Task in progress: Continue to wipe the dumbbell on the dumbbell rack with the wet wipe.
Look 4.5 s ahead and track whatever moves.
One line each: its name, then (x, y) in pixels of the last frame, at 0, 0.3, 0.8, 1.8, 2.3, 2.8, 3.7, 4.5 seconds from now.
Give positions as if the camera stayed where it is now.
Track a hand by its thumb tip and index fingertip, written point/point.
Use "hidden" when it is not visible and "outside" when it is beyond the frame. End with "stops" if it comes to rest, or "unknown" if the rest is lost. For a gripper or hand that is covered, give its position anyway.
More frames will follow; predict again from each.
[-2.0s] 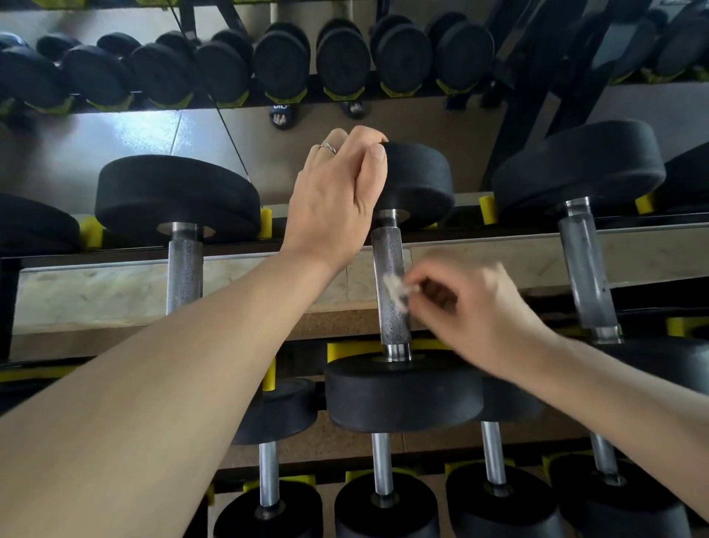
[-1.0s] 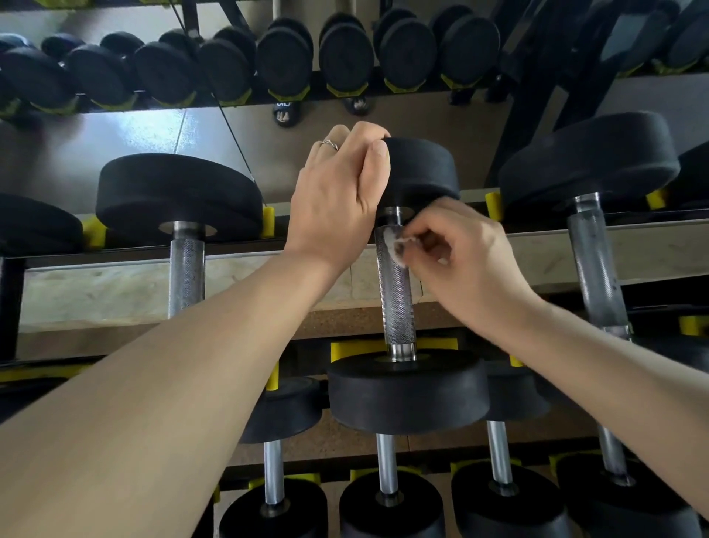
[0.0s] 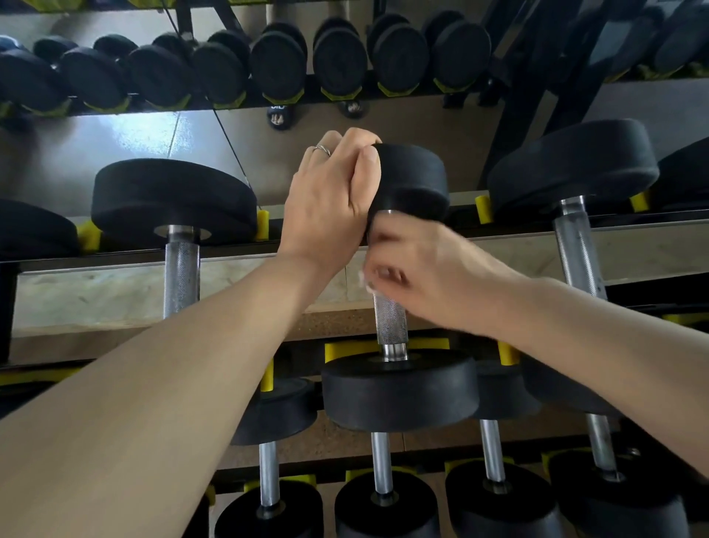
small white wet wipe: (364, 281) (363, 311) (367, 284) (388, 243) (402, 278) (404, 273) (373, 263) (372, 286)
right hand: (369, 282)/(372, 286) (369, 301)/(372, 306) (373, 288)/(377, 287) (393, 244)/(395, 244) (398, 281)/(402, 286) (406, 266)/(405, 277) (377, 259)/(376, 261) (375, 285)/(378, 289)

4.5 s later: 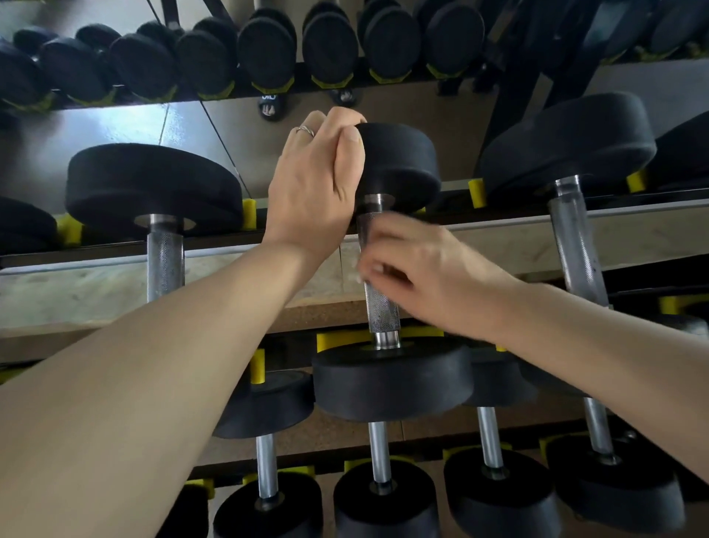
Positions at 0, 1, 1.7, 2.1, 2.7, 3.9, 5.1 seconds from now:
small white wet wipe: (362, 273) (358, 273) (376, 249) (381, 266) (374, 239) (588, 210) (594, 235)
left hand: (340, 129)/(353, 132) (339, 128)/(351, 131) (344, 128)/(351, 132) (344, 126)/(352, 132) (342, 128)/(350, 132) (572, 111)/(563, 101) (566, 114)/(562, 102)
right hand: (365, 272)/(369, 276) (366, 274)/(367, 274) (380, 255)/(381, 248) (382, 267)/(382, 263) (377, 239)/(380, 235) (593, 214)/(591, 208) (585, 236)/(583, 232)

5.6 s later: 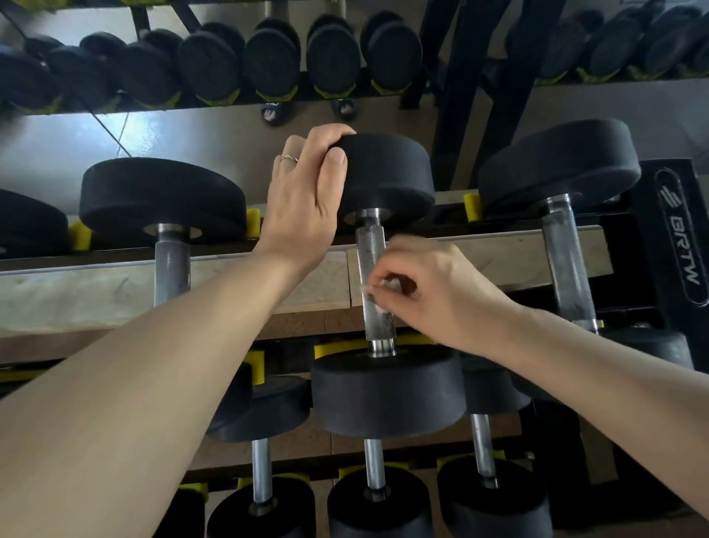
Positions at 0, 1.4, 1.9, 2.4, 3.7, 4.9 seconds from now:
small white wet wipe: (373, 293) (383, 305) (380, 245) (383, 319) (373, 313) (384, 312)
right hand: (370, 288)/(371, 283) (373, 299)/(380, 296) (375, 246)/(380, 243) (377, 322)/(378, 314) (369, 313)/(370, 309) (383, 312)/(381, 307)

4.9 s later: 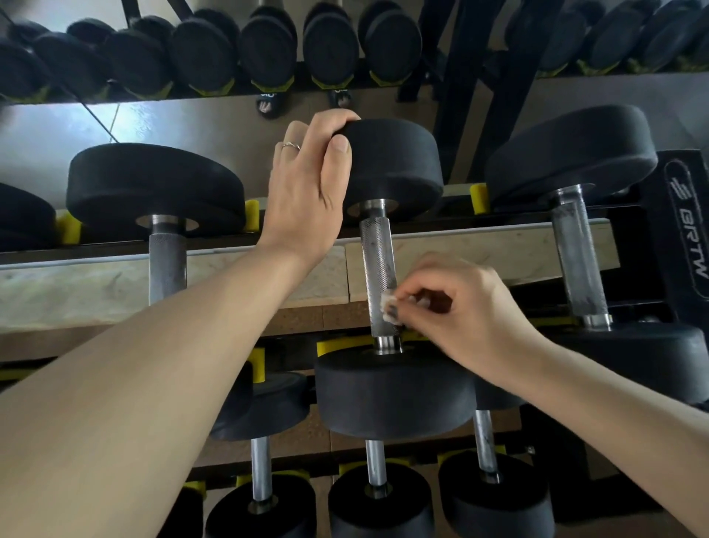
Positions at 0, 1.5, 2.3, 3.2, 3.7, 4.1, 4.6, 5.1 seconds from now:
small white wet wipe: (391, 307) (387, 282) (386, 288) (396, 275) (395, 312) (396, 284) (389, 293) (400, 330)
right hand: (389, 307)/(388, 302) (397, 288)/(387, 278) (397, 292)/(386, 287) (408, 282)/(396, 276) (403, 307)/(390, 304) (403, 286)/(392, 284) (397, 297)/(386, 293) (403, 328)/(391, 330)

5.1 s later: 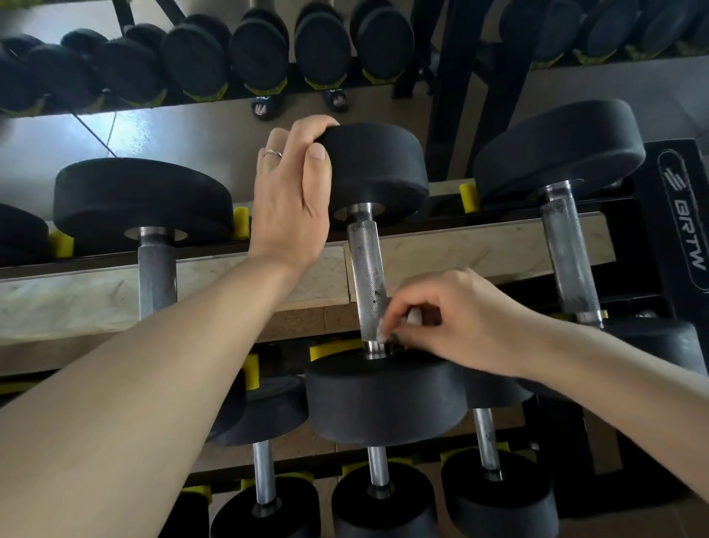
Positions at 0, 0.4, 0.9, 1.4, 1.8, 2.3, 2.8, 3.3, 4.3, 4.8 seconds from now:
small white wet wipe: (388, 333) (389, 327) (380, 312) (371, 243) (358, 264) (386, 311) (568, 202) (564, 224) (579, 268) (580, 238)
left hand: (310, 143)/(329, 129) (309, 143)/(327, 128) (310, 144)/(329, 131) (308, 145)/(327, 131) (311, 144)/(329, 130) (324, 135)/(331, 116) (595, 122)/(604, 84) (589, 122)/(607, 94) (585, 119)/(590, 95) (583, 120)/(587, 96)
right hand: (391, 331)/(379, 333) (392, 325)/(384, 324) (388, 302)/(377, 300) (381, 254)/(371, 250) (369, 263)/(360, 260) (396, 312)/(385, 311) (589, 205)/(566, 205) (578, 226)/(562, 227) (582, 255)/(577, 263) (592, 243)/(582, 245)

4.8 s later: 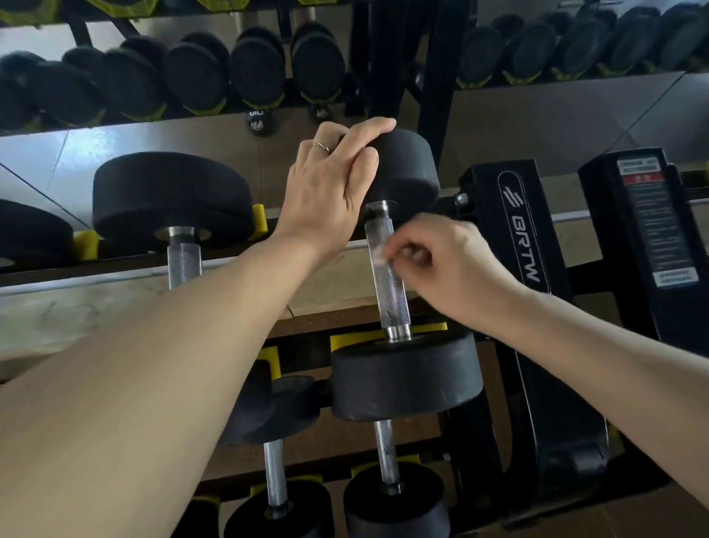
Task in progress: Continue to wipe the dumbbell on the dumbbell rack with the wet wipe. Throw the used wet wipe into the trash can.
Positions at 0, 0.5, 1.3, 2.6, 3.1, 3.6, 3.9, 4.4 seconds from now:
small white wet wipe: (383, 256) (400, 306) (383, 307) (381, 331) outside hidden hidden hidden
left hand: (364, 147)/(381, 124) (363, 145)/(382, 123) (364, 148)/(380, 126) (361, 156)/(380, 122) outside unknown
right hand: (396, 261)/(384, 263) (409, 312)/(399, 306) (390, 319)/(384, 332) (379, 311)/(375, 326) outside unknown

